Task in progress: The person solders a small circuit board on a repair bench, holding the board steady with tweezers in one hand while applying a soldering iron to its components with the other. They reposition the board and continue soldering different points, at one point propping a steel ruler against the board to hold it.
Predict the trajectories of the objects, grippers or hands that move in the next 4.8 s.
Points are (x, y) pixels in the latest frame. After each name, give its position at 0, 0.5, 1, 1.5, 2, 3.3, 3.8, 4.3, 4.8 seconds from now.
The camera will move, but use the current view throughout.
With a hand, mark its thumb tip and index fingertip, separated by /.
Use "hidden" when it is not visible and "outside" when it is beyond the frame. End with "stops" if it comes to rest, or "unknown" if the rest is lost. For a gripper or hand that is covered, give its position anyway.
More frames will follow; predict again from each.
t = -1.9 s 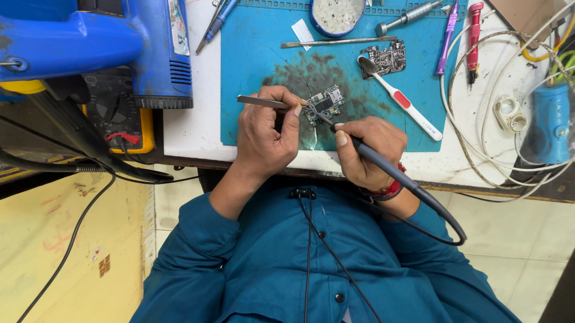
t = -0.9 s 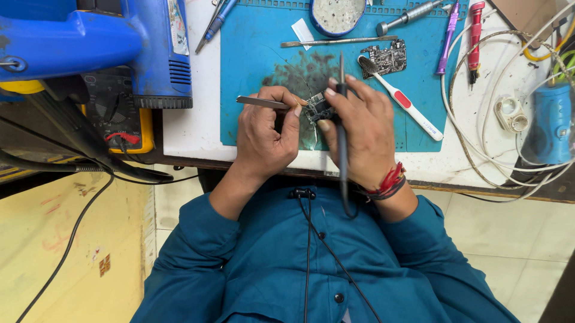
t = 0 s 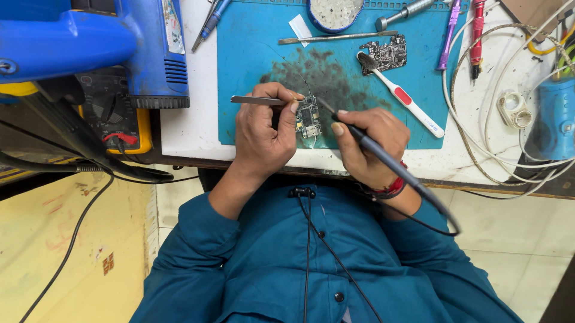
steel tweezers: (266, 101) (269, 102) (269, 102) (268, 102) (268, 102) (265, 98) (238, 99) (249, 100) (267, 101)
dark grey corded soldering iron: (373, 149) (372, 155) (372, 156) (370, 157) (369, 156) (363, 151) (328, 135) (350, 131) (375, 146)
left hand: (295, 101)/(287, 96) (297, 101)/(290, 97) (297, 101)/(290, 99) (296, 101)/(289, 98) (296, 101)/(289, 98) (291, 98)/(285, 93) (267, 95)/(255, 85) (279, 100)/(269, 89) (296, 104)/(289, 99)
right hand: (335, 124)/(344, 116) (331, 129)/(339, 125) (331, 129)/(339, 126) (329, 130)/(338, 125) (330, 130)/(338, 126) (331, 122)/(335, 106) (303, 137)/(311, 93) (322, 124)/(346, 90) (337, 125)/(341, 120)

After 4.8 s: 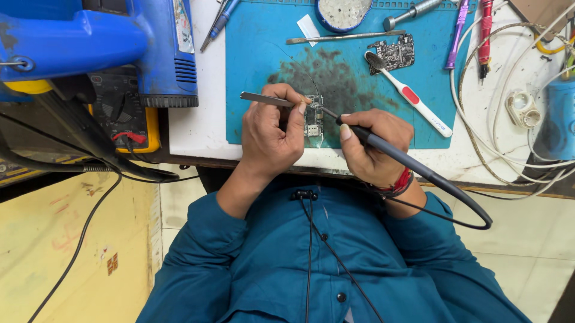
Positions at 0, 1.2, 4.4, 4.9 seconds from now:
steel tweezers: (274, 100) (274, 101) (259, 201) (275, 168)
left hand: (303, 103)/(296, 99) (303, 102)/(295, 97) (285, 196)/(273, 190) (298, 172)/(292, 162)

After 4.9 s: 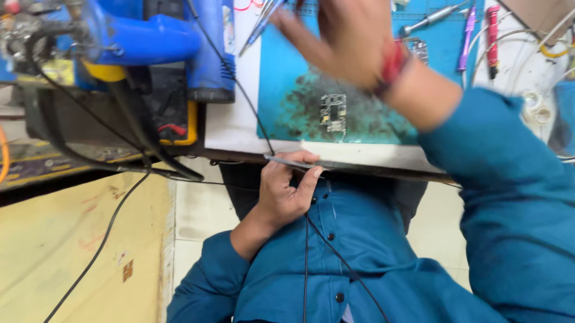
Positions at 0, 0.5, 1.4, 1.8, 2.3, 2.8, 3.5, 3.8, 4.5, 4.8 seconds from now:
small green circuit board with metal card slot: (333, 113) (332, 113) (326, 100) (327, 100) (327, 102) (327, 101) (328, 101) (329, 99) stops
steel tweezers: (296, 164) (423, 74) (396, 100) (389, 107) (385, 108) (383, 107) (383, 106) (387, 104) (390, 102) (387, 108)
left hand: (319, 168)/(313, 158) (350, 126)/(326, 85) (326, 112)/(324, 83) (326, 113)/(324, 88) (328, 114)/(324, 90) (324, 115)/(325, 87) (324, 115)/(324, 88) (325, 113)/(326, 86) (336, 114)/(328, 93) (337, 121)/(337, 108)
right hand: (277, 57)/(270, 4) (400, 69)/(398, 68) (361, 96)/(362, 86) (352, 108)/(355, 100) (351, 110)/(352, 103) (349, 109)/(350, 101) (350, 110)/(351, 102) (354, 108)/(354, 101) (354, 106)/(356, 96) (354, 116)/(354, 105)

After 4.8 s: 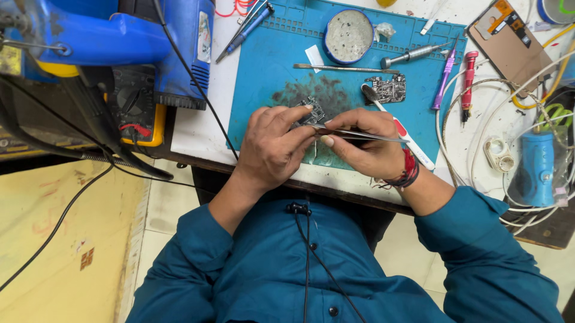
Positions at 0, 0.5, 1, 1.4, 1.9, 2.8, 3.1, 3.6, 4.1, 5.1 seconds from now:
small green circuit board with metal card slot: (308, 114) (306, 115) (306, 126) (307, 125) (309, 127) (310, 127) (309, 127) (310, 128) (310, 128) (301, 118)
steel tweezers: (361, 135) (381, 124) (381, 123) (378, 122) (375, 124) (377, 125) (407, 87) (399, 78) (394, 78) (375, 118)
white and red toothbrush: (400, 128) (400, 128) (400, 128) (400, 128) (400, 128) (400, 128) (407, 131) (420, 136) (433, 141) (416, 113)
left hand: (312, 140)/(312, 127) (312, 132)/(296, 121) (309, 144)/(302, 100) (318, 148)/(311, 98) (321, 148)/(313, 99) (321, 150)/(313, 101) (318, 147)/(316, 101) (319, 146)/(319, 101) (319, 147)/(318, 102) (313, 136)/(303, 93)
right hand: (329, 138)/(330, 127) (348, 115)/(350, 110) (340, 116)/(345, 107) (336, 117)/(342, 109) (334, 120)/(338, 112) (336, 120)/(341, 114) (377, 76)/(384, 63) (372, 65)/(377, 57) (367, 69)/(372, 56) (350, 113)/(347, 108)

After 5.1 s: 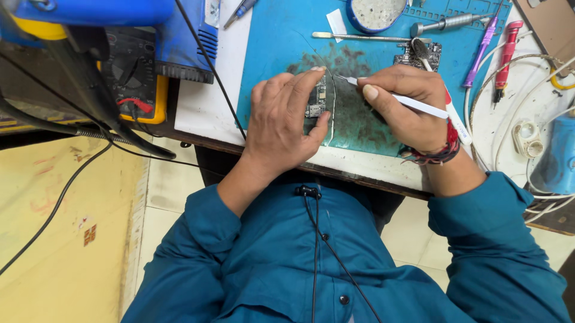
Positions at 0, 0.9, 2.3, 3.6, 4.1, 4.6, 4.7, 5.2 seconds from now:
small green circuit board with metal card slot: (315, 96) (317, 97) (318, 96) (318, 96) (312, 91) (332, 78) stops
steel tweezers: (395, 98) (383, 99) (388, 105) (209, 129) (207, 36) outside outside outside
dark grey corded soldering iron: hidden hidden hidden outside (331, 24) (455, 33) (453, 32) (396, 19)
left hand: (326, 116)/(320, 67) (327, 114)/(319, 66) (324, 116)/(334, 83) (243, 124)/(231, 113) (237, 41)/(232, 30) (333, 7)/outside (344, 11)/outside outside
right hand: (369, 91)/(364, 86) (358, 100)/(357, 87) (358, 100)/(370, 91) outside (311, 112)/(322, 69) (436, 77)/(462, 37) (443, 80)/(460, 53) (319, 114)/(368, 55)

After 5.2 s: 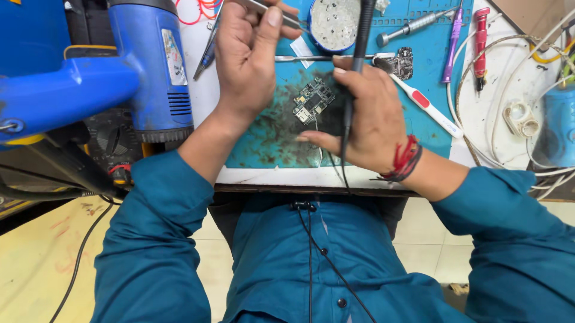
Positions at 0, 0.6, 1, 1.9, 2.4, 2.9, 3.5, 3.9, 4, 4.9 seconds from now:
small green circuit board with metal card slot: (314, 100) (325, 70) (322, 81) (307, 90) stops
steel tweezers: (265, 10) outside (253, 2) (247, 11) (269, 25) (284, 31) (293, 36) stops
dark grey corded soldering iron: (363, 31) (357, 17) (344, 12) (356, 30) (397, 84) (402, 114) (413, 107) (408, 108) (408, 108) (409, 113)
long flat metal spudger: (331, 57) (328, 39) (332, 39) (340, 34) stops
left hand: (275, 11)/(275, 7) outside (274, 16)/(273, 15) (275, 14)/(262, 21) (303, 38)/(310, 31) (309, 46)/(304, 49) (314, 49)/(309, 51) stops
right hand: (308, 134)/(342, 72) (309, 91)/(335, 44) (319, 101)/(326, 53) (332, 103)/(346, 50) (391, 93)/(400, 69) (364, 87)/(376, 77) (361, 94)/(367, 88) (351, 98)/(361, 90) stops

